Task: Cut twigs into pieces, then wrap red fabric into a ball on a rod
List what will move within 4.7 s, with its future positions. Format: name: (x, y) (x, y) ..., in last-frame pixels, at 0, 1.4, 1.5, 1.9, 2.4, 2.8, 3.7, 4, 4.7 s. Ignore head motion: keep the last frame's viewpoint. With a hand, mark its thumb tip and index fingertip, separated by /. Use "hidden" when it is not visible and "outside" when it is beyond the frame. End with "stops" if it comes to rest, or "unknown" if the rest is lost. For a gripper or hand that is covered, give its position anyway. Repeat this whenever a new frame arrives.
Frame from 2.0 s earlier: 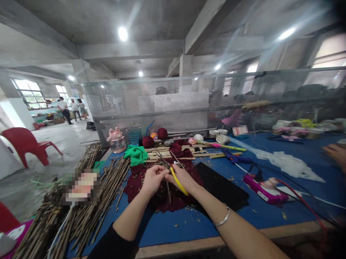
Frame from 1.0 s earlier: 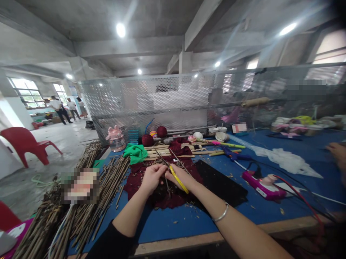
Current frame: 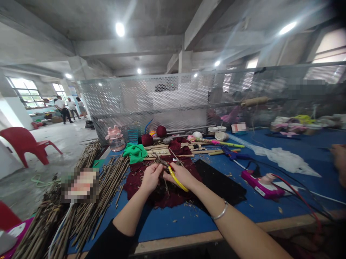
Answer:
short dark twig: (166, 183) (165, 181) (166, 181) (164, 182) (165, 181) (165, 181) (164, 173) stops

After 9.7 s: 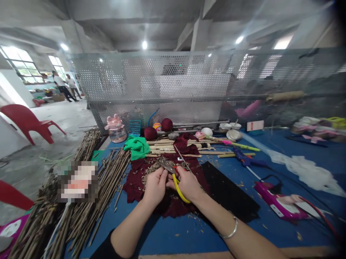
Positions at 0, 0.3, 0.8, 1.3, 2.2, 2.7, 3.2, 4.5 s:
left hand: (167, 170)/(172, 176) (166, 169)/(168, 175) (169, 172)/(170, 179) (168, 172)/(169, 171) (170, 172)/(170, 172) (168, 170)/(166, 168) (168, 171)/(166, 170) (166, 170)/(164, 170)

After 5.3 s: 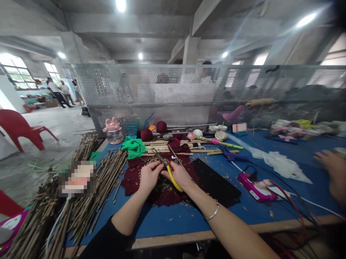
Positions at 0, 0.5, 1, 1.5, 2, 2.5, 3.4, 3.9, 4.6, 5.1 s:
left hand: (163, 166)/(163, 163) (162, 165)/(164, 165) (163, 165)/(166, 166) (162, 164)/(163, 164) (163, 165)/(164, 163) (161, 163)/(162, 160) (163, 164)/(164, 166) (160, 163)/(162, 164) (161, 165)/(163, 170) (159, 163)/(161, 169)

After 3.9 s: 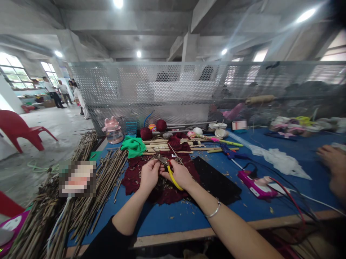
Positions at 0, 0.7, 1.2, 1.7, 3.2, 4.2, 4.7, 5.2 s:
yellow-handled scissors: (169, 168) (168, 168) (169, 168) (168, 169) (168, 169) (175, 161) (179, 159) (179, 159)
short dark twig: (161, 165) (162, 165) (161, 164) (161, 165) (159, 164) (164, 165) (167, 167) (167, 167)
left hand: (161, 162)/(162, 163) (161, 163)/(163, 169) (160, 162)/(162, 168) (161, 162)/(162, 167) (159, 161)/(158, 169) (163, 165)/(164, 167) (167, 169)/(167, 169) (167, 170)/(168, 170)
right hand: (163, 172)/(170, 168) (162, 172)/(169, 168) (163, 170)/(171, 172) (162, 174)/(168, 169) (161, 173)/(169, 172) (166, 166)/(172, 166) (169, 165)/(173, 163) (169, 165)/(173, 163)

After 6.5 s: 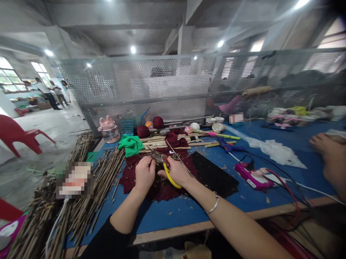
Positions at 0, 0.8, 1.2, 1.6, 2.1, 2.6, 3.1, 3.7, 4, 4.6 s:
yellow-handled scissors: (165, 166) (181, 157) (190, 151) (171, 151) (173, 142) (181, 154) (179, 168) (180, 172) (180, 171) (183, 169)
long brown twig: (179, 158) (175, 153) (171, 149) (154, 158) (158, 135) (174, 184) (172, 184) (168, 190) (168, 190) (171, 192)
left hand: (154, 159)/(157, 163) (145, 155)/(146, 155) (148, 156)/(149, 156) (160, 161)/(162, 157) (160, 161)/(162, 160) (150, 158)/(154, 154) (150, 157)/(148, 149) (150, 153)/(151, 153) (152, 153)/(153, 155) (152, 156)/(155, 161)
right hand: (159, 172)/(167, 166) (185, 163)/(185, 163) (183, 162)/(187, 159) (160, 161)/(167, 157) (158, 151)/(166, 148) (169, 155)/(173, 160) (173, 181)/(177, 175) (167, 182)/(174, 177) (166, 180)/(173, 175) (168, 177)/(176, 172)

